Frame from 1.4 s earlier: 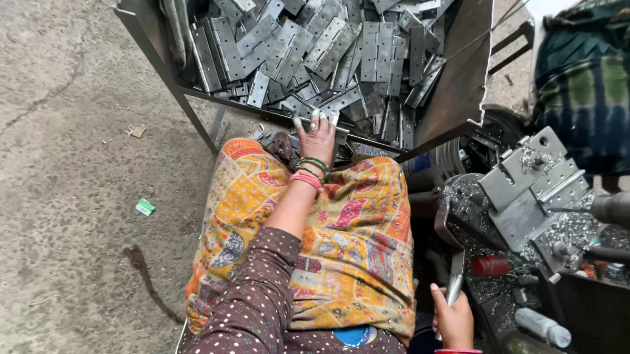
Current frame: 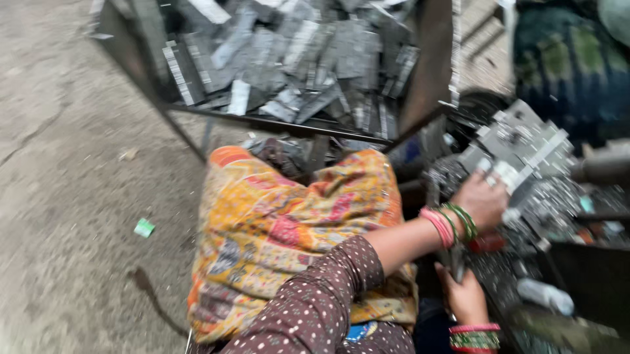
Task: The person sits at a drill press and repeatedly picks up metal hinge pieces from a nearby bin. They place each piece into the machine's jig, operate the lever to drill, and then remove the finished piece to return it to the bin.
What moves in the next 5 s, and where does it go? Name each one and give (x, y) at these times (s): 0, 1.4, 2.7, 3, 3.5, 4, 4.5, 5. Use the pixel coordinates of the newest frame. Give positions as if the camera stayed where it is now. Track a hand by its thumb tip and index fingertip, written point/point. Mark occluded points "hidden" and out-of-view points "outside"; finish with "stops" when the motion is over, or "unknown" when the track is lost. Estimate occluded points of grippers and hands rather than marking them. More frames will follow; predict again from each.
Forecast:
metal lever handle: (457, 264) (437, 261) (428, 257) (427, 257) (430, 255) (444, 253) (452, 255) (447, 258)
steel hinge: (509, 180) (518, 169) (528, 151) (528, 152) (526, 150) (517, 163) (545, 209) (502, 180)
left hand: (502, 206)/(498, 193) (494, 193)/(492, 182) (502, 174)/(499, 166) (501, 173)/(501, 163) (492, 174)/(488, 171) (483, 194)/(478, 191) (524, 213)/(532, 206) (486, 204)/(483, 182)
right hand: (440, 268)/(445, 280) (420, 272)/(428, 280) (410, 266)/(417, 274) (414, 265)/(421, 274) (412, 265)/(421, 273) (440, 266)/(448, 269) (449, 264)/(460, 262) (443, 265)/(456, 263)

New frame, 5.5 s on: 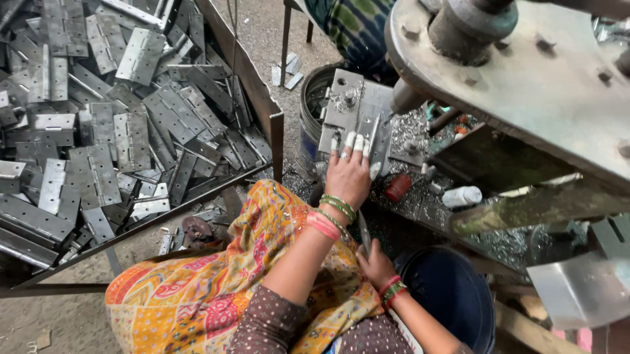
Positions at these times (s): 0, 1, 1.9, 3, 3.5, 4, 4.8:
metal lever handle: (364, 234) (362, 232) (387, 226) (382, 228) (385, 237) (379, 233) (375, 235)
steel hinge: (373, 138) (370, 114) (379, 101) stops
steel hinge: (94, 175) (94, 175) (94, 175) (254, 189) (345, 172) (369, 150) (369, 132)
left hand: (363, 168)/(361, 152) (363, 150)/(361, 139) (240, 170)/(218, 155) (285, 182)/(277, 162) (379, 211)/(386, 198) (370, 177)/(365, 163) (376, 158)/(371, 148)
right hand: (357, 253)/(370, 247) (353, 249)/(365, 245) (378, 245)/(391, 246) (371, 245)/(385, 244) (373, 245)/(385, 242) (371, 250)/(384, 245) (364, 248)/(375, 244)

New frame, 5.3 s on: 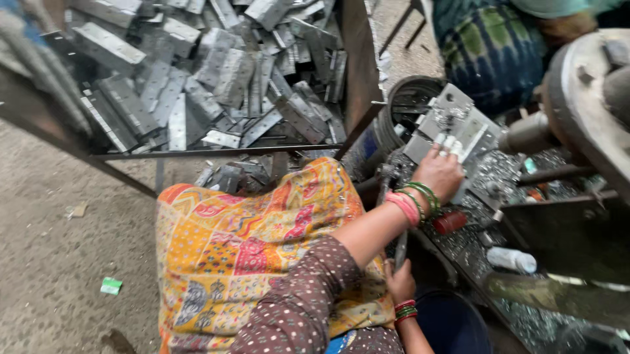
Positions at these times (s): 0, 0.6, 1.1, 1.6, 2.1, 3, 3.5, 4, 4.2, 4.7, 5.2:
metal lever handle: (401, 251) (402, 245) (431, 242) (425, 242) (420, 248) (408, 239) (410, 241) (417, 236) (404, 236) (417, 244) (419, 245)
steel hinge: (471, 144) (479, 128) (449, 194) (450, 159) (459, 164) (461, 134) (468, 127) (469, 127) (481, 118) (477, 123) (477, 123)
left hand: (454, 169)/(451, 157) (458, 156)/(456, 153) (441, 210)/(444, 198) (450, 166)/(447, 156) (456, 182)/(452, 168) (447, 158)/(444, 148) (449, 154)/(448, 146) (452, 153)/(448, 147) (454, 153)/(451, 152) (347, 124)/(357, 107) (309, 126)/(311, 120)
right hand: (384, 258)/(394, 260) (387, 259)/(398, 263) (414, 253)/(426, 269) (412, 251)/(419, 265) (405, 252)/(415, 256) (393, 257)/(406, 263) (395, 257)/(408, 263) (399, 252)/(411, 258) (391, 247)/(405, 250) (403, 258)/(411, 266) (404, 257)/(414, 263)

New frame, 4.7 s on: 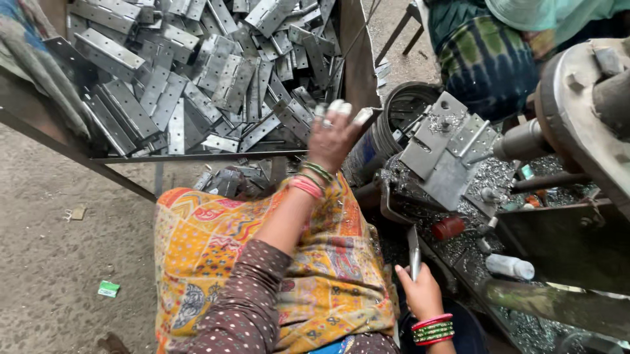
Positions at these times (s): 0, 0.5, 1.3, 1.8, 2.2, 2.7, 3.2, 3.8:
metal lever handle: (414, 256) (417, 257) (412, 253) (409, 256) (402, 253) (410, 253) stops
steel hinge: (295, 119) (298, 119) (432, 133) (462, 177) (457, 174) (459, 174) (465, 160) (466, 155)
left hand: (348, 134)/(359, 118) (311, 134)/(313, 129) (402, 141)/(404, 112) (453, 193)/(451, 172) (438, 193)/(435, 182) (443, 192)/(442, 180) (449, 184)/(446, 174) (444, 186)/(441, 180)

